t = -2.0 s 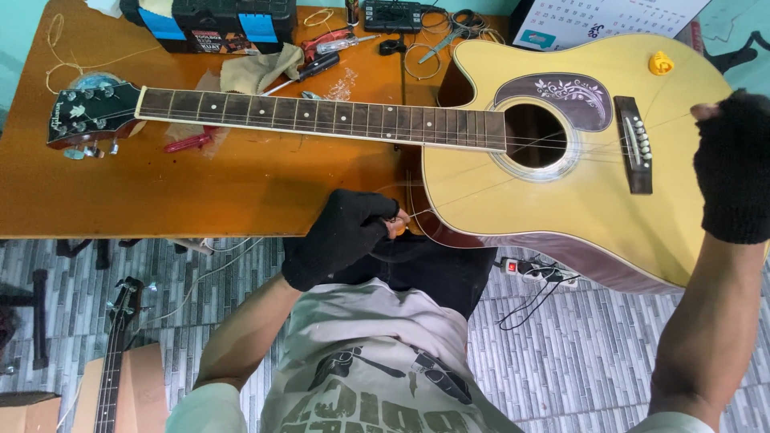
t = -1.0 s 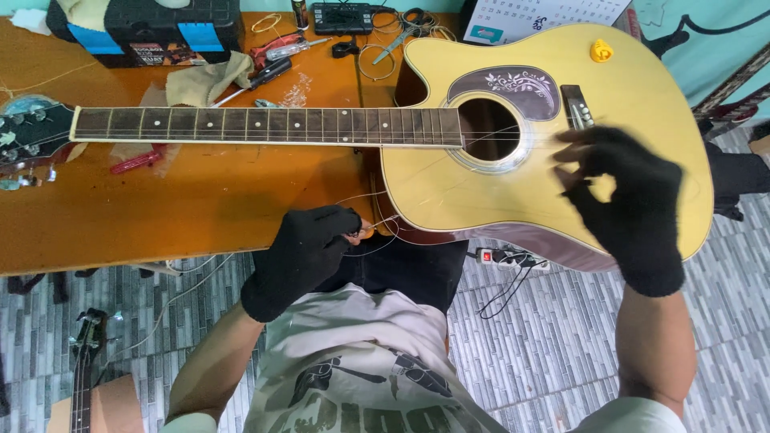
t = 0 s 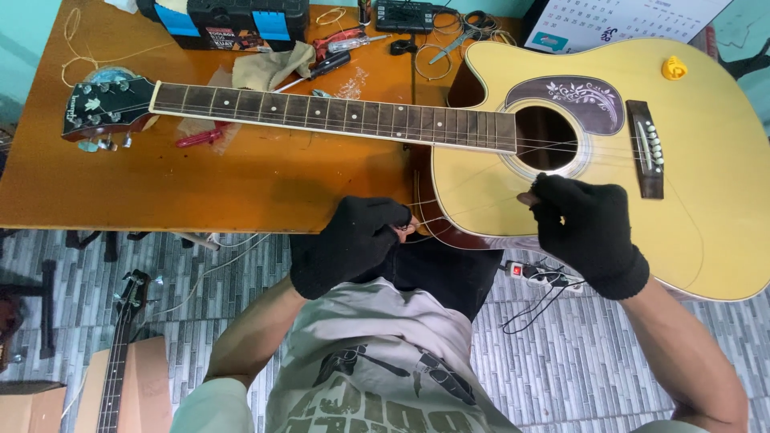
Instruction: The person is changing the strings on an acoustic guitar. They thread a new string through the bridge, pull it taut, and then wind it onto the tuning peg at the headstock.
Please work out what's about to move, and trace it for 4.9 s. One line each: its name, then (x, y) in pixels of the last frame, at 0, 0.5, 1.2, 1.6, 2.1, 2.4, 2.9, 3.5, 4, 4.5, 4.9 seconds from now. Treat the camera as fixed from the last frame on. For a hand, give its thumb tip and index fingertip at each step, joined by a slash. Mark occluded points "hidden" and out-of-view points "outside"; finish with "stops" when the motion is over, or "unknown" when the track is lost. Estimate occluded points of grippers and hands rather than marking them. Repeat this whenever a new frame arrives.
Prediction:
thin metal guitar string: (451, 215) (452, 211) (427, 226) (455, 199) (486, 184) (451, 220) (453, 201) (460, 208) (460, 216) (441, 197) (440, 203)
left hand: (410, 227)/(410, 230) (394, 224)/(396, 227) (387, 226)/(388, 224) (404, 205)/(410, 157) (454, 168)/(463, 157) (450, 184)/(450, 180) (438, 192)/(456, 179) (458, 223)/(454, 210) (458, 205)/(453, 210) (422, 188)/(423, 198) (414, 200)/(411, 211)
right hand: (529, 194)/(536, 206) (610, 168)/(619, 194) (587, 205)/(592, 215) (545, 259)/(540, 268) (529, 268)/(527, 275) (585, 218)/(583, 205) (474, 198)/(486, 202) (478, 204)/(488, 217) (474, 212)/(486, 216) (557, 186)/(564, 180) (512, 197)/(530, 174)

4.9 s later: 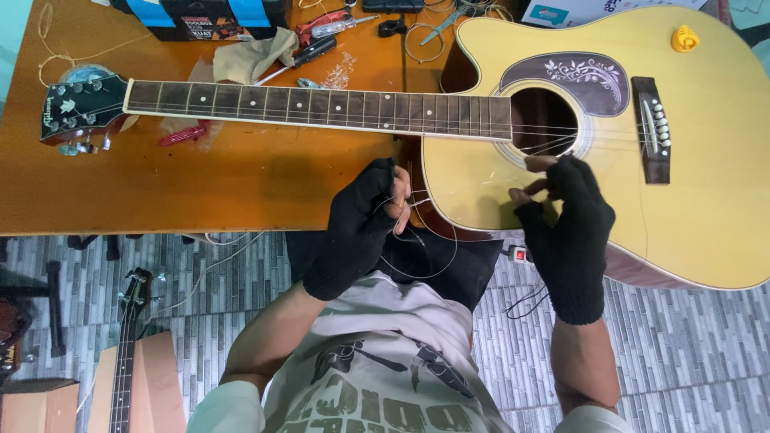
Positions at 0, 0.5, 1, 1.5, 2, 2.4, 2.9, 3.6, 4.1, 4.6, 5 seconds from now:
thin metal guitar string: (431, 198) (434, 197) (439, 200) (460, 222) (462, 224) (456, 222) (454, 223) (460, 226) (453, 221) (466, 224) (436, 209)
left hand: (403, 197)/(400, 208) (404, 199)/(398, 208) (401, 188)/(419, 201) (436, 214)/(442, 206) (450, 221)/(454, 211) (445, 207)/(455, 187) (454, 232)/(456, 223) (452, 231)/(445, 220) (428, 198)/(431, 194) (442, 225)/(444, 212) (407, 217)/(417, 210)
right hand: (509, 188)/(527, 164) (510, 209)/(511, 217) (521, 178)/(520, 181) (484, 213)/(485, 212) (463, 235)/(481, 212) (464, 211)/(466, 198) (467, 214)/(463, 202) (452, 230)/(467, 199) (480, 223)/(494, 187) (487, 218)/(484, 212) (528, 202)/(563, 181)

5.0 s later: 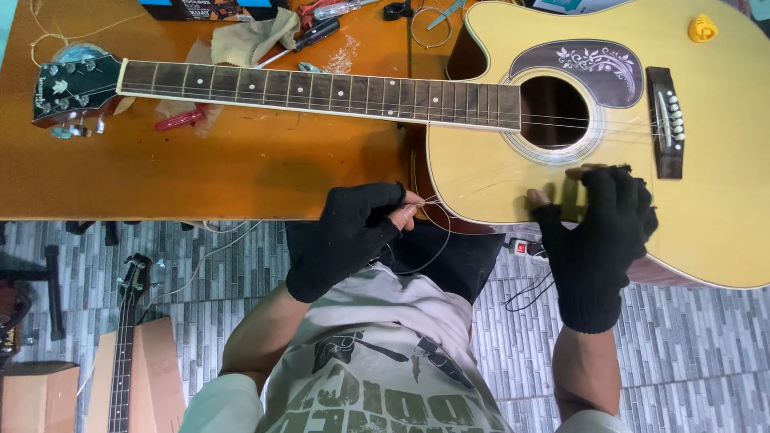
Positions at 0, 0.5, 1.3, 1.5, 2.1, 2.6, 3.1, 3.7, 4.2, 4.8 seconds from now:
thin metal guitar string: (440, 202) (435, 203) (436, 195) (429, 190) (430, 199) (429, 200) (435, 198) (434, 196) (432, 194) (440, 194)
left hand: (410, 209)/(421, 202) (410, 205)/(419, 200) (405, 194)/(419, 190) (397, 188)/(407, 181) (389, 193)/(403, 193) (386, 195)/(397, 196) (386, 187)/(405, 192) (387, 190)/(402, 197) (378, 191)/(402, 194) (389, 191)/(401, 196)
right hand: (535, 196)/(573, 175) (493, 290)/(492, 269) (528, 195)/(526, 176) (475, 287)/(474, 275) (562, 271)/(549, 235) (587, 182)/(600, 136) (559, 198)/(595, 150) (563, 201)/(582, 138) (677, 290)/(643, 290) (672, 130)/(672, 99)

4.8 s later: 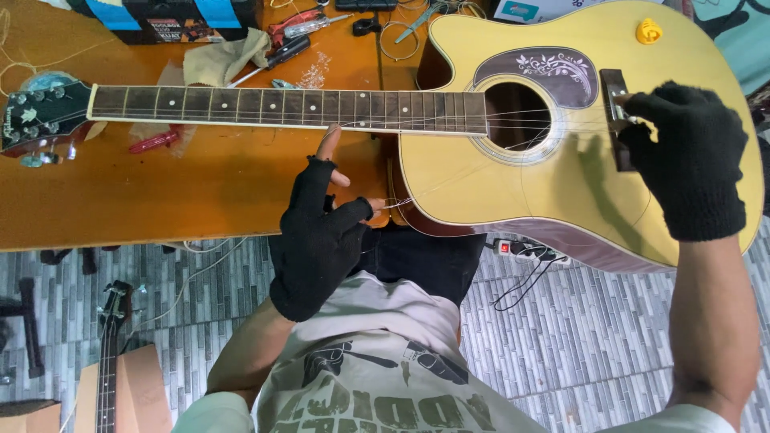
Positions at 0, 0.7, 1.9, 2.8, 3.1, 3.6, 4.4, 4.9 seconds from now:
thin metal guitar string: (411, 200) (409, 201) (325, 232) (386, 222) (389, 216) (374, 178) (349, 126) (389, 177)
left hand: (362, 200)/(374, 204) (358, 203)/(373, 205) (317, 247)/(286, 203) (366, 190)/(389, 177) (380, 187)/(399, 189) (362, 180)/(380, 167) (350, 217)/(361, 239) (364, 239)/(373, 261)
right hand: (623, 128)/(620, 99) (568, 93)/(553, 103) (317, 167)/(335, 173) (398, 91)/(420, 83) (372, 179)/(370, 169) (428, 139)/(408, 165) (432, 157)/(425, 177) (485, 119)/(469, 136)

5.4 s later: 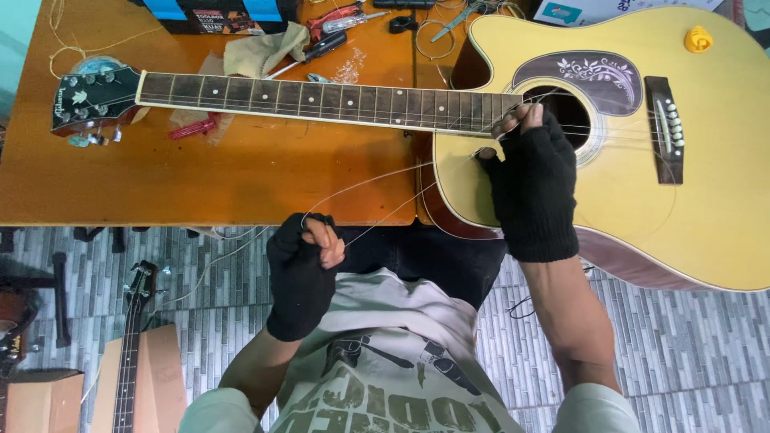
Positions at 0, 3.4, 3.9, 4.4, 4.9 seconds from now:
thin metal guitar string: (403, 172) (384, 55) (379, 37) (367, 48) (207, 29)
left hand: (317, 230)/(319, 249) outside unknown
right hand: (536, 101)/(519, 111) (673, 63)/(663, 70) (647, 122)/(649, 87) (638, 25)/(631, 31) outside

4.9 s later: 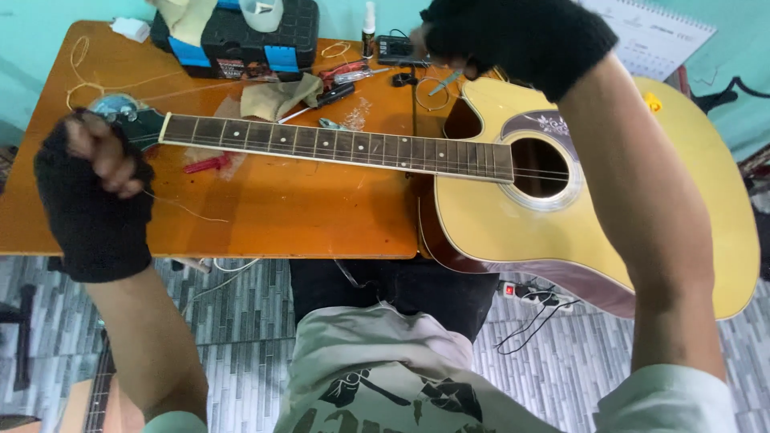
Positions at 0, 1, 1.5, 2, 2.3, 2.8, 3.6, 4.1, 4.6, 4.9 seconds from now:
thin metal guitar string: (253, 79) (292, 168) (403, 187) (429, 170) (408, 140) (409, 182) (355, 168) (390, 153) (395, 141) (381, 161)
left hand: (86, 132)/(106, 134) (160, 151)/(177, 148) (416, 186)/(414, 169) (428, 233)/(408, 161) (415, 226)/(385, 152) (309, 190)/(268, 170) (196, 248)/(247, 269) (251, 154)/(224, 103) (375, 123)/(384, 124) (363, 121)/(382, 127)
right hand: (424, 38)/(427, 60) (420, 173)/(403, 186) (422, 182)/(415, 188) (440, 165)/(434, 116) (444, 144)/(448, 127) (442, 124)/(447, 149) (460, 70)/(455, 91) (452, 58)/(454, 92) (412, 86)/(407, 109) (418, 86)/(394, 90)

